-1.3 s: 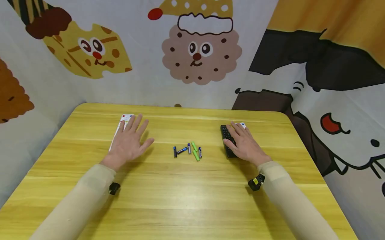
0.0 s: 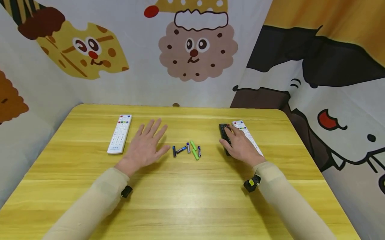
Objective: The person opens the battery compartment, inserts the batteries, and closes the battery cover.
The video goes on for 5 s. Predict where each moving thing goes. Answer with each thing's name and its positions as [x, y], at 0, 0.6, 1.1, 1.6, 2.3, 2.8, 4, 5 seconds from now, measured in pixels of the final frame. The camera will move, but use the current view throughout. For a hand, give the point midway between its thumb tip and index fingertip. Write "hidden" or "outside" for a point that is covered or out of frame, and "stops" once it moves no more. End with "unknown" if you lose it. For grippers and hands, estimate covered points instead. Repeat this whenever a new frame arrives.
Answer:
black remote control: [226, 139] [226, 139] [226, 139] [226, 139] [224, 136] [220, 136] [207, 133] [203, 129]
left hand: [169, 136] [175, 138] [180, 140] [185, 141] [187, 141] unknown
right hand: [224, 134] [224, 134] [224, 135] [224, 136] [224, 132] [220, 132] [208, 128] [205, 125]

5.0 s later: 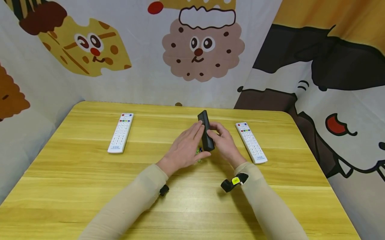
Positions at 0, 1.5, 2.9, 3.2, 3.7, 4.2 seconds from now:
black battery cover: [208, 141] [204, 143] [202, 145] [202, 145] [200, 147] [198, 145]
left hand: [208, 140] [205, 141] [204, 145] stops

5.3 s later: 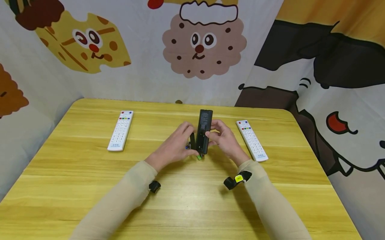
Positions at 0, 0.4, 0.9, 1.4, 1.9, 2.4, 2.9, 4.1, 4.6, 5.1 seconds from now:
black battery cover: [192, 141] [188, 141] [183, 142] [176, 142] [171, 144] [168, 146] [167, 146] [169, 150] [169, 150] hidden
left hand: [198, 144] [194, 144] [189, 144] [182, 144] [177, 146] [174, 149] [173, 150] [178, 153] [177, 152] [179, 150]

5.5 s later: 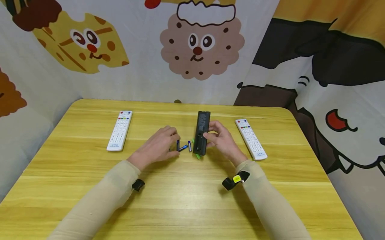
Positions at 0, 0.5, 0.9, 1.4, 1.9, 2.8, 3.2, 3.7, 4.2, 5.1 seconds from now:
blue battery: [178, 145] [181, 143] [183, 142] [186, 141] [190, 140] [193, 141] [194, 142] [196, 142] stops
left hand: [180, 148] [183, 145] [185, 144] [188, 142] [192, 142] [193, 143] [195, 143] [198, 143] stops

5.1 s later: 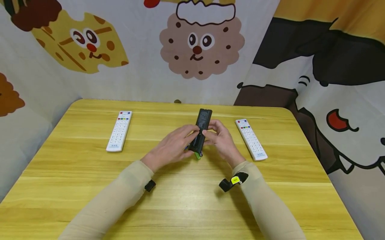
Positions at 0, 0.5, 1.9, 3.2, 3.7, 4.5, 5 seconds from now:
left hand: [198, 142] [199, 142] [185, 149] [185, 153] [185, 153] [186, 148] [188, 146]

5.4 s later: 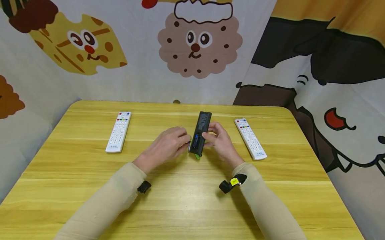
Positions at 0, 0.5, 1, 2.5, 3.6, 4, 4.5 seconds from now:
blue battery: [189, 143] [194, 141] hidden [196, 146] stops
left hand: [189, 144] [193, 143] [196, 144] [197, 150] [199, 139] stops

